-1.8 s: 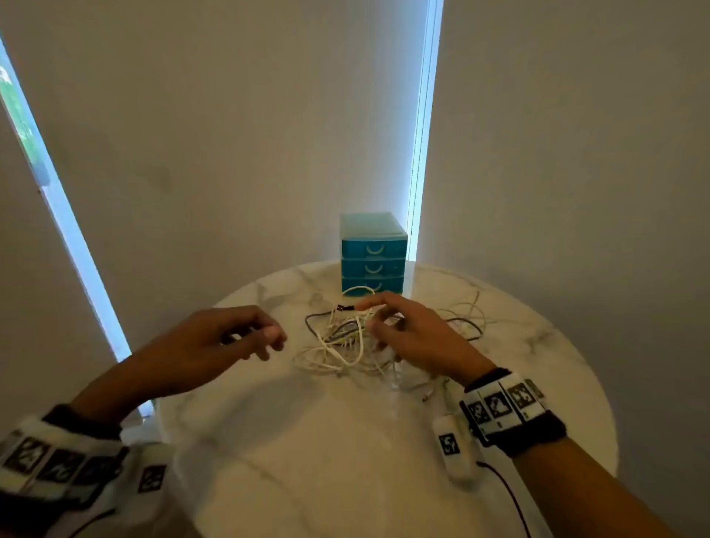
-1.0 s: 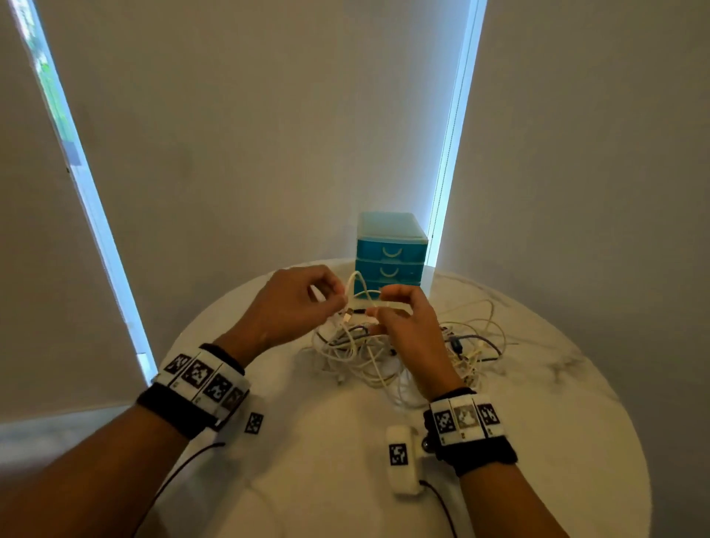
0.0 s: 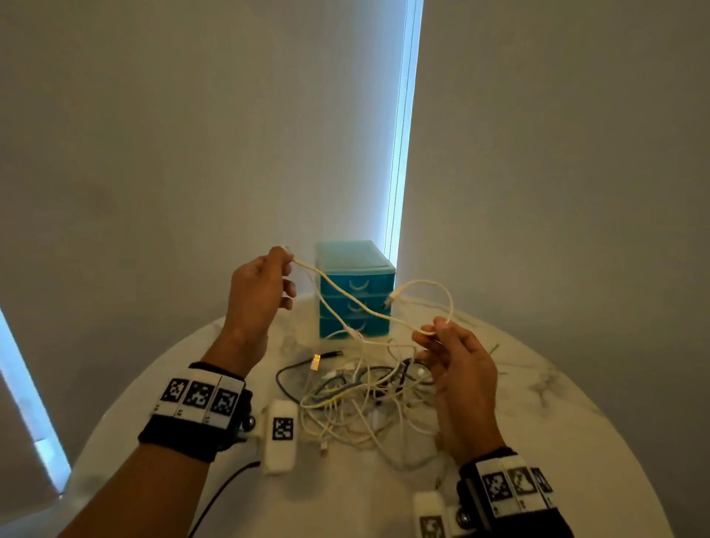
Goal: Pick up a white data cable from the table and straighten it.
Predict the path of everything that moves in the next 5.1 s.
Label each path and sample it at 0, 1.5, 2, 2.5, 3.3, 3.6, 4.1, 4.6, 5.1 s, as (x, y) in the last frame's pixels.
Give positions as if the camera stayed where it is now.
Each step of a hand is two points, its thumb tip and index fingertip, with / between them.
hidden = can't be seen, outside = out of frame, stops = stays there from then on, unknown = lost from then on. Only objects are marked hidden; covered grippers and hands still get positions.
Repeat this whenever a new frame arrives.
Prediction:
white data cable: (361, 305) (370, 409) (402, 372) (421, 382) (338, 311) (269, 322) (329, 336) (297, 375) (246, 352)
left hand: (288, 253)/(295, 265) (324, 320)/(330, 322) (385, 382)/(396, 402) (387, 361)/(391, 352) (302, 293)/(310, 288) (315, 289)/(326, 277) (372, 332)/(369, 310) (307, 298)/(313, 302) (275, 283)/(287, 284)
right hand: (441, 324)/(432, 323) (443, 323)/(423, 312) (392, 331)/(386, 317) (409, 309)/(380, 296) (419, 343)/(423, 336) (383, 347)/(383, 342) (405, 225)/(405, 231) (360, 324)/(366, 328) (402, 296)/(414, 269)

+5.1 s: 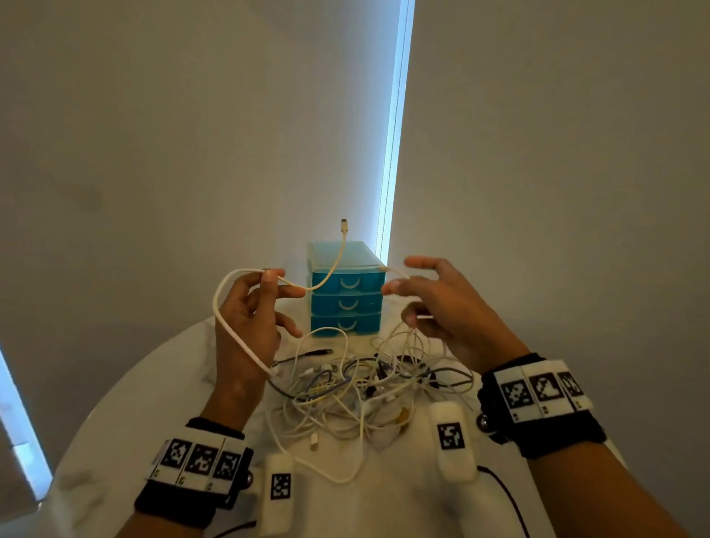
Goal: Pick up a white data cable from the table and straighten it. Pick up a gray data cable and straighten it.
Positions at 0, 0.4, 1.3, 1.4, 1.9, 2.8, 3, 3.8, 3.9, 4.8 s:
white data cable: (238, 342) (263, 331) (318, 330) (329, 332) (189, 398) (189, 403) stops
gray data cable: (349, 375) (349, 375) (349, 375) (349, 375) (349, 375) (363, 354) (354, 310) (473, 316) (473, 315) (498, 312)
left hand: (267, 274)/(280, 277) (248, 245)/(255, 260) (335, 266)/(330, 279) (335, 270)/(336, 281) (309, 270)/(312, 288) (359, 330)/(352, 328) (326, 298)/(326, 296) (351, 341)/(350, 328) (361, 354)/(360, 342) (347, 339)/(333, 318)
right hand: (392, 289)/(404, 263) (491, 162)/(486, 141) (324, 332)/(325, 319) (333, 335)/(335, 324) (365, 354)/(368, 348) (402, 309)/(392, 297) (366, 334)/(374, 308) (423, 307)/(423, 293) (420, 308)/(418, 292) (406, 318)/(398, 321)

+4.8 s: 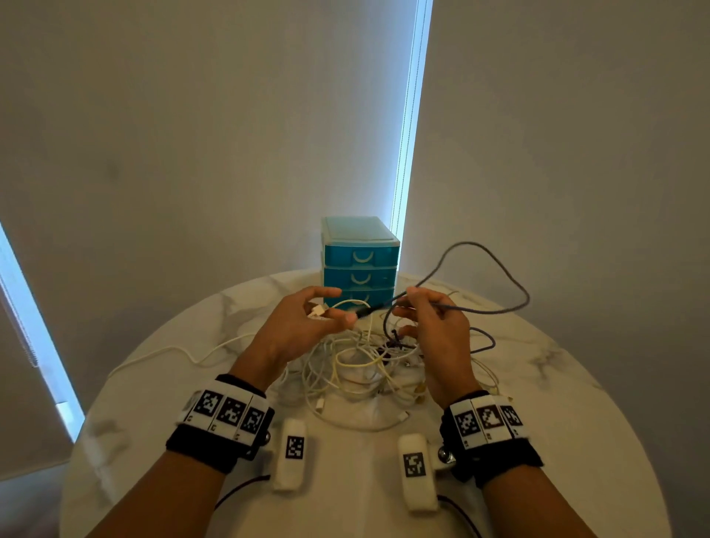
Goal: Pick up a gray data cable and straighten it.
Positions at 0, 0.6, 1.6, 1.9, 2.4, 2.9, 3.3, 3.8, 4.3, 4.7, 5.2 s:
gray data cable: (510, 280) (470, 263) (335, 341) (350, 276) (380, 239) (342, 241) (314, 269) (274, 267) (264, 298) (266, 279) (248, 275)
left hand: (356, 308)/(342, 288) (256, 255)/(277, 256) (361, 286)/(359, 310) (308, 246)/(323, 262) (393, 320)/(375, 288) (356, 278)/(328, 246) (382, 298)/(362, 283) (360, 284)/(337, 268) (383, 288)/(381, 293) (341, 270)/(341, 276) (319, 253)/(318, 258)
right hand: (416, 289)/(409, 292) (395, 298)/(390, 302) (405, 285)/(394, 274) (388, 320)/(381, 309) (403, 285)/(404, 275) (392, 325)/(387, 308) (409, 303)/(417, 286) (390, 331)/(396, 312) (395, 316)/(405, 302) (402, 332)/(397, 319) (372, 310)/(379, 289)

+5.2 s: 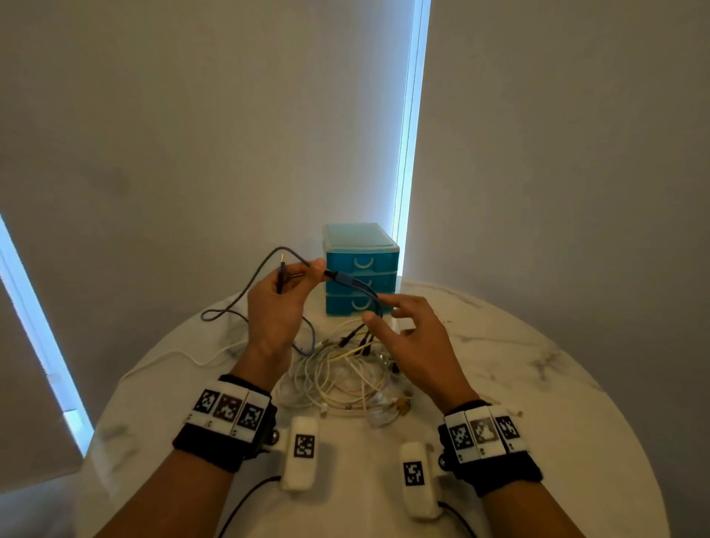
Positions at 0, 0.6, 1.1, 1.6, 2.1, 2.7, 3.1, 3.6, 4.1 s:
white data cable: (201, 364) hidden hidden (132, 399) (144, 416) (268, 361) (329, 334) (225, 350) (235, 380)
gray data cable: (250, 283) (63, 349) (103, 411) (126, 436) (131, 439) (295, 380) (305, 351) (191, 361) (202, 345)
left hand: (318, 260)/(317, 265) (126, 234)/(101, 198) (326, 255)/(359, 284) (308, 255)/(342, 272) (341, 253)/(378, 283) (325, 242)/(361, 256) (343, 277)/(363, 315) (179, 352)/(121, 376) (240, 277)/(229, 301)
right hand: (370, 315)/(377, 294) (369, 318)/(366, 310) (357, 298)/(353, 296) (352, 319)/(360, 308) (349, 327)/(375, 318) (347, 333)/(361, 315) (358, 318)/(374, 315) (399, 292)/(411, 292) (360, 313)/(375, 308)

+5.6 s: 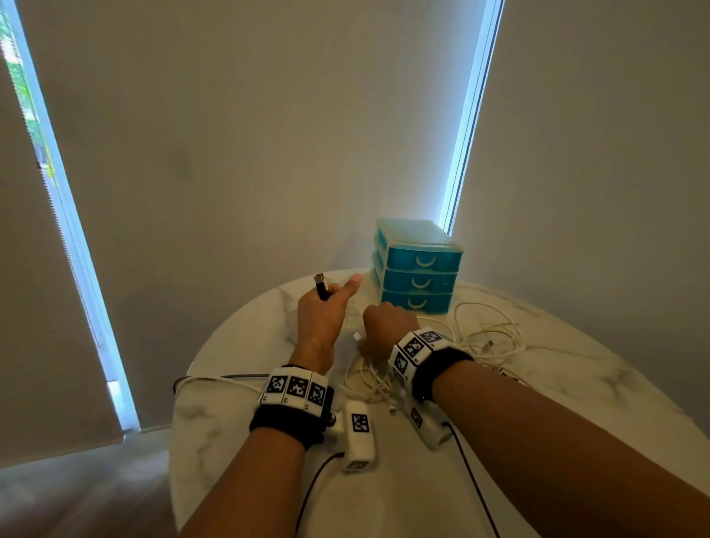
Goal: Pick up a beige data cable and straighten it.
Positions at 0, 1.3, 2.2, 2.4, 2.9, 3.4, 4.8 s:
white data cable: (222, 380) (366, 367) (367, 374) (375, 374) (394, 372) (387, 378) (376, 364)
gray data cable: (227, 376) (263, 368) (241, 372) (233, 374) (247, 367) (240, 373) (238, 375)
beige data cable: (372, 379) (416, 312) (386, 300) (384, 295) (399, 289) (467, 270) (405, 291)
tangled bunch of cables: (399, 366) (434, 358) (432, 383) (450, 354) (447, 355) (475, 347) (455, 369)
left hand: (356, 279)/(346, 293) (406, 275)/(405, 293) (347, 257)/(360, 277) (327, 260)/(339, 274) (342, 247)/(350, 263) (379, 276)/(379, 276) (382, 265)/(388, 277)
right hand: (359, 338)/(371, 323) (452, 304)/(461, 289) (398, 352)/(416, 333) (447, 321)/(445, 311) (439, 347)/(429, 327) (497, 270)/(485, 288) (422, 307)/(418, 293)

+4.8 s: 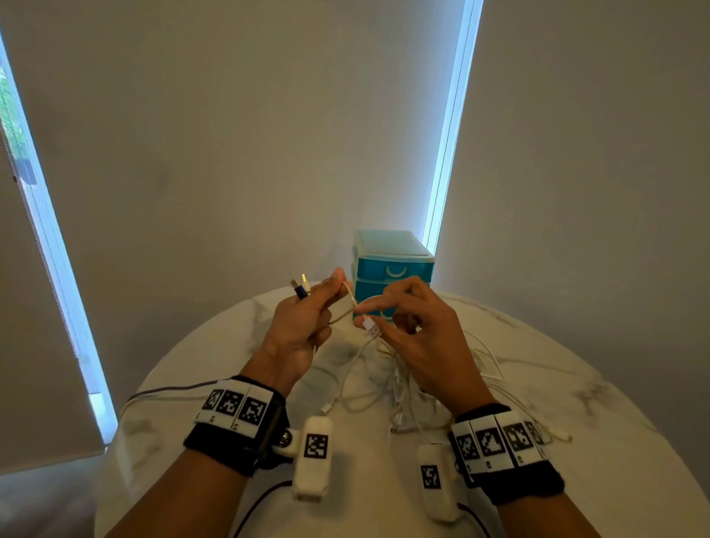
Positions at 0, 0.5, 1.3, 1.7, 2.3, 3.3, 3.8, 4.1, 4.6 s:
white data cable: (327, 377) (334, 383) (324, 373) (332, 380) (329, 382) (339, 389) (337, 392) (336, 387) (329, 386)
gray data cable: (177, 387) (190, 383) (182, 383) (189, 387) (185, 386) (198, 385) (202, 382) (199, 381) (195, 381)
beige data cable: (353, 302) (409, 313) (370, 319) (362, 388) (346, 306) (357, 340) (430, 403) (355, 306) (296, 271)
tangled bunch of cables: (405, 383) (410, 380) (421, 377) (421, 376) (421, 375) (414, 380) (411, 383) (414, 379) (420, 371)
left hand: (335, 275)/(345, 288) (337, 254)/(358, 293) (262, 260)/(282, 280) (398, 313)/(390, 324) (340, 260)/(368, 281) (379, 291)/(379, 269) (394, 322)/(393, 312) (358, 275)/(357, 271) (326, 255)/(326, 246)
right hand: (366, 318)/(364, 303) (391, 301)/(382, 313) (427, 288)/(419, 289) (411, 301)/(403, 289) (398, 311)/(398, 301) (398, 319)/(402, 313) (393, 316)/(401, 310) (401, 324)/(402, 316) (423, 338)/(415, 323)

